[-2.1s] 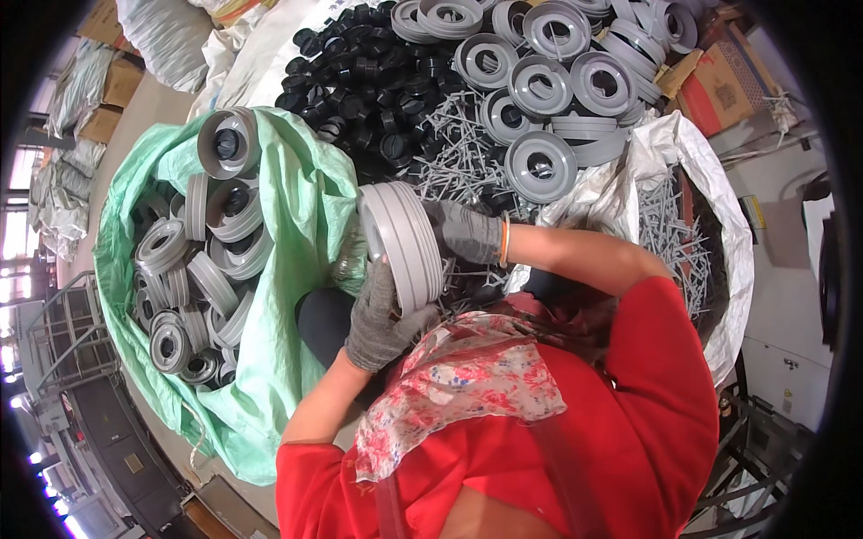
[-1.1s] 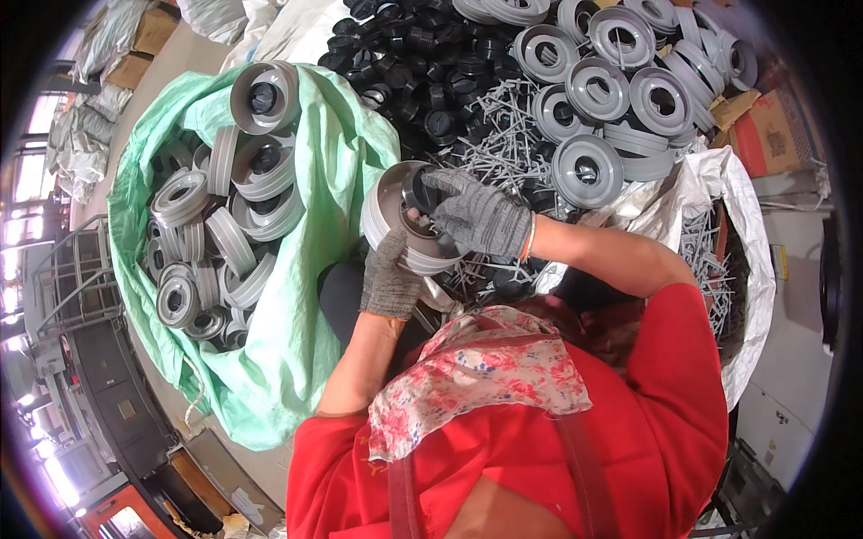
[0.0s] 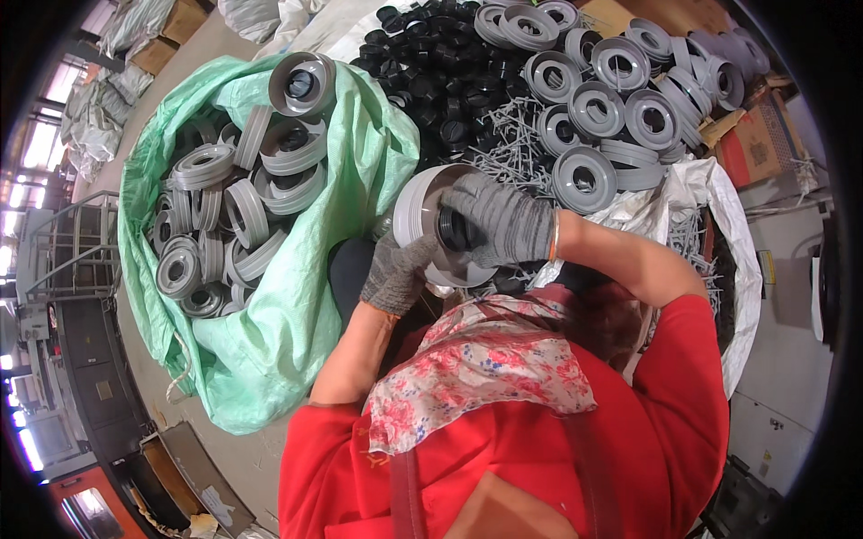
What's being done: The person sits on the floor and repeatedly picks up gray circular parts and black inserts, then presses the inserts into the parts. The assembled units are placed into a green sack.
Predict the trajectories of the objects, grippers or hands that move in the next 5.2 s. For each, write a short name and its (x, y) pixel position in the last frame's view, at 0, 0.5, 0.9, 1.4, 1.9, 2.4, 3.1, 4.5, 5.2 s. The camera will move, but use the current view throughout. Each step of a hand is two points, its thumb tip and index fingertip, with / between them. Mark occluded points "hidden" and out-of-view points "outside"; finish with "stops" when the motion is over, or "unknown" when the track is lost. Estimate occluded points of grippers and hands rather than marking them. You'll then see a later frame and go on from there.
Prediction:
gray circular part: (446, 225) (451, 230) (446, 197) (213, 216) hidden hidden hidden hidden hidden
black round insert: (458, 226) (460, 233) (474, 206) hidden hidden hidden hidden hidden hidden
gray circular part: (584, 179) (584, 179) (584, 179) (562, 190) (441, 205) (464, 197) (472, 216) (220, 181) hidden
black round insert: hidden hidden hidden hidden hidden (469, 196) (477, 220) hidden hidden
gray circular part: hidden hidden hidden hidden (581, 178) (581, 178) (581, 178) (519, 230) (430, 206)
gray circular part: (564, 129) (564, 129) (564, 129) (564, 129) (564, 129) (564, 129) (564, 129) (564, 129) (506, 169)
left hand: (430, 240)/(434, 214) (434, 230)/(443, 210) (466, 247)/(443, 216) (373, 190)/(363, 170) (439, 212)/(437, 207) (443, 201)/(456, 193) (452, 228)/(457, 202) (502, 233)/(523, 212) (448, 220)/(432, 206)
right hand: (471, 254)/(447, 197) (472, 244)/(448, 230) (462, 192)/(448, 207) (583, 168)/(583, 166) (537, 213)/(536, 207) (483, 217)/(475, 180) (479, 246)/(458, 208) (520, 210)/(514, 183) (500, 193)/(492, 184)

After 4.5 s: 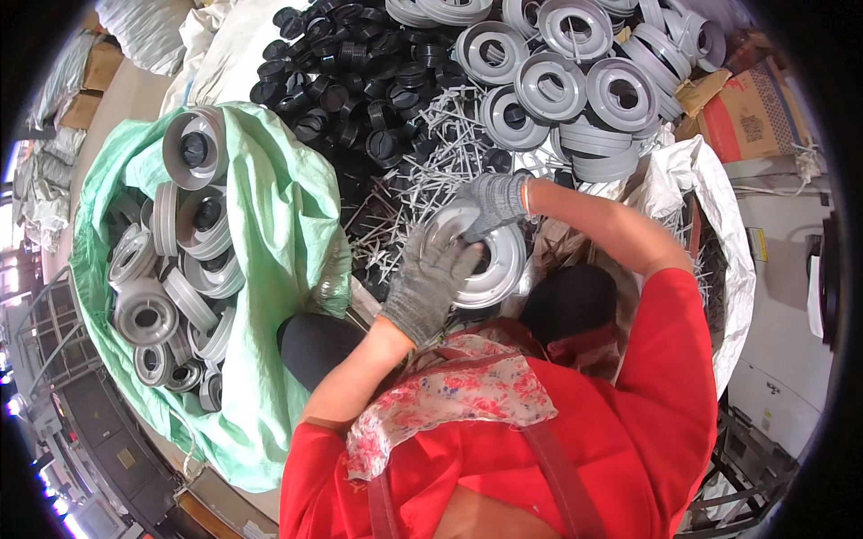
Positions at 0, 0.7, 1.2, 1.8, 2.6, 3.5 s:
gray circular part: (476, 255) (370, 257) (380, 269) (381, 277) (172, 277) (208, 368)
black round insert: hidden (446, 231) (393, 280) (397, 289) hidden hidden
gray circular part: (514, 117) (450, 193) (443, 238) (443, 238) (446, 215) (432, 229)
left hand: (455, 278)/(477, 248) (389, 281)/(370, 261) (375, 319)/(373, 288) (386, 332)/(377, 287) (273, 317)/(214, 320) (408, 233)/(413, 226)
right hand: (474, 235)/(464, 197) (448, 219)/(438, 207) (408, 309)/(379, 253) (413, 321)/(380, 263) (442, 217)/(451, 200) (490, 141)/(489, 143)

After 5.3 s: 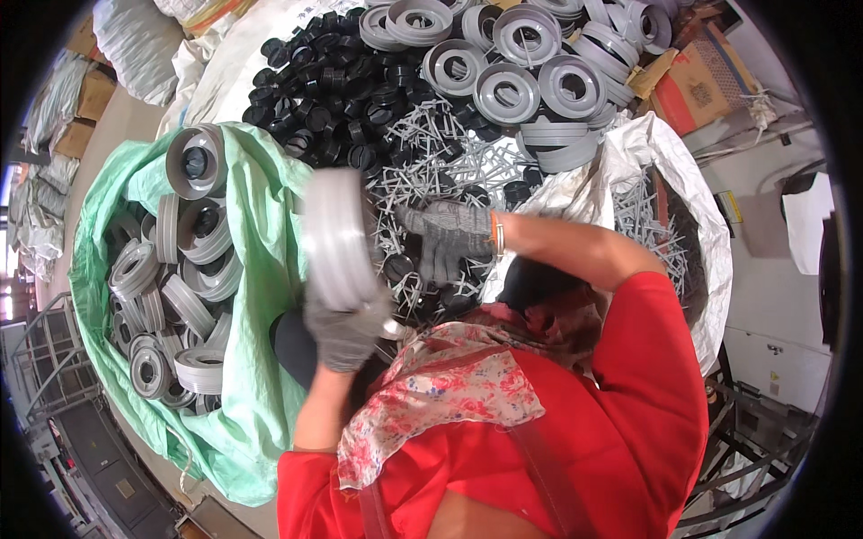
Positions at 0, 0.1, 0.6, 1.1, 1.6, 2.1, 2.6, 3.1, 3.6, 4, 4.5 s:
gray circular part: (338, 240) (172, 241) (149, 200) stops
gray circular part: (554, 133) (554, 133) (425, 244) (374, 262) (341, 259) (387, 229) (386, 261) (349, 262) (175, 310) stops
black round insert: hidden hidden hidden hidden hidden (395, 226) (393, 269) hidden hidden hidden hidden
gray circular part: (565, 155) (565, 155) (565, 155) (459, 188) (428, 214) (428, 214) (428, 214) (428, 214) (428, 214) (426, 226) (393, 237)
black round insert: hidden hidden hidden hidden hidden hidden hidden hidden hidden (505, 187) (401, 231)
left hand: (377, 278)/(336, 247) (244, 256)/(181, 261) (416, 257)/(398, 230) (361, 269)/(345, 256) (367, 291)/(318, 264) (364, 255)/(368, 234) (359, 289)/(369, 256) (383, 314)/(338, 279) (406, 237)/(376, 222) (401, 227)/(402, 226) (366, 260)/(376, 241)
right hand: (404, 215)/(413, 240) (467, 163)/(473, 148) (441, 240)/(411, 221) (449, 206)/(448, 194) (477, 208)/(473, 199) (388, 211)/(381, 194) (407, 290)/(368, 251) (373, 265)/(374, 275) (513, 197)/(514, 186) (501, 194)/(504, 189) (416, 214)/(394, 189)

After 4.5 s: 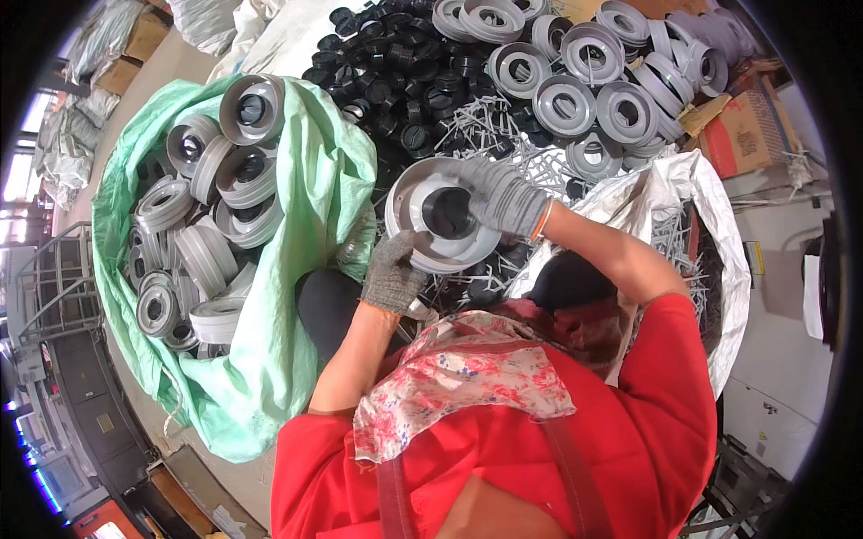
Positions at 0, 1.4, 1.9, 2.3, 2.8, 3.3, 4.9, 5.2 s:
gray circular part: (442, 216) (204, 188) hidden hidden hidden hidden hidden hidden
gray circular part: (564, 105) (564, 105) (542, 128) (446, 176) (419, 168) (412, 166) (394, 149) (391, 150)
gray circular part: (627, 112) (627, 112) (627, 112) (627, 112) (557, 139) (495, 214) hidden hidden
gray circular part: (592, 53) (592, 53) (592, 53) (592, 53) (570, 63) (498, 107) hidden hidden
left hand: (411, 233)/(423, 218) (274, 220)/(218, 222) (440, 215)/(427, 195) (437, 215)/(427, 205) (404, 205)/(394, 196) (406, 212)/(386, 197) (401, 207)/(379, 195) (393, 211)/(365, 195)
right hand: (466, 199)/(449, 171) (460, 168)/(471, 155) (529, 152)/(526, 125) (580, 87)/(597, 79) (592, 141)/(603, 127) (608, 81)/(617, 67) (526, 156)/(521, 128) (570, 75)/(578, 60)

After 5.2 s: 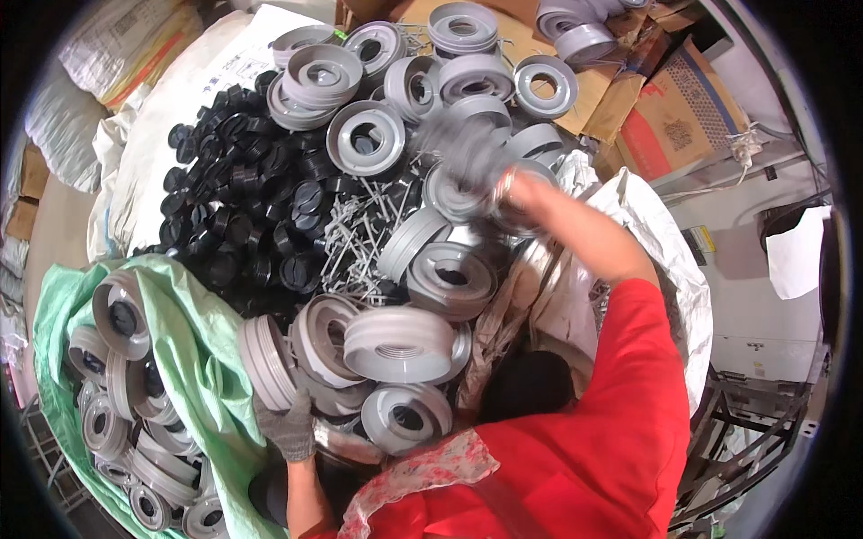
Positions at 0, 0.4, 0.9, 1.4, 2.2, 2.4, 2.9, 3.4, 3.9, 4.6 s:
gray circular part: (268, 362) (283, 347) (281, 360) (273, 356) outside outside outside (162, 504) (168, 481) (212, 482)
green woven sack: (148, 407) (148, 407) (148, 407) (148, 407) (148, 407) (178, 427) (177, 425) (189, 407) stops
gray circular part: (365, 137) (365, 137) (273, 197) (262, 234) stops
left hand: (303, 389)/(269, 377) (309, 390)/(277, 379) (310, 381)/(277, 368) (317, 383)/(280, 365) (228, 522)/(183, 538) (230, 496)/(188, 498) (172, 471)/(127, 481) (195, 461)/(180, 459) (217, 465)/(193, 468) (256, 423)/(208, 400)
right hand: (452, 139)/(458, 114) (502, 92)/(512, 85) (404, 251)/(385, 245) (453, 114)/(480, 82) (248, 370)/(268, 339) (170, 328)/(195, 302) (65, 314)/(68, 299) (231, 224)/(238, 211) (232, 227)/(224, 205) (362, 305)/(361, 291)

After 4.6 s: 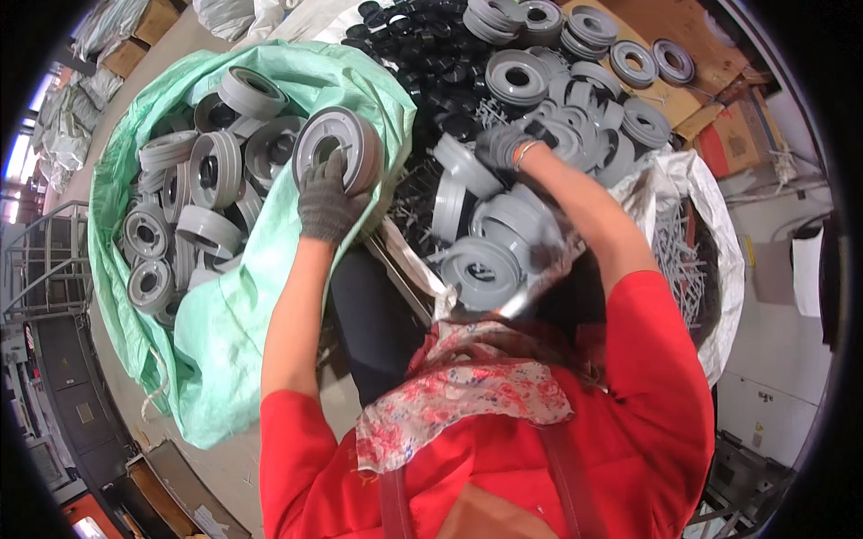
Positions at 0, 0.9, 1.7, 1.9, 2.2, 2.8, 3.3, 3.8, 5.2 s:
gray circular part: (337, 154) (339, 184) (264, 191) (276, 222) (274, 220) (284, 178) (290, 173) (239, 244) (434, 238)
black round insert: hidden hidden hidden hidden hidden hidden hidden (468, 99) (441, 238)
left hand: (362, 191)/(337, 148) (350, 207)/(343, 185) (313, 210)/(272, 204) (322, 235)/(306, 211) (329, 231)/(310, 202) (325, 198)/(289, 181) (330, 194)/(300, 174) (273, 240)/(231, 237) (413, 256)/(425, 235)
right hand: (486, 155)/(486, 149) (422, 44)/(442, 31) (395, 76)/(399, 67) (348, 47)/(340, 28) (378, 65)/(380, 53) (428, 97)/(439, 93) (464, 113)/(460, 98) (466, 112)/(461, 93) (444, 227)/(448, 195)

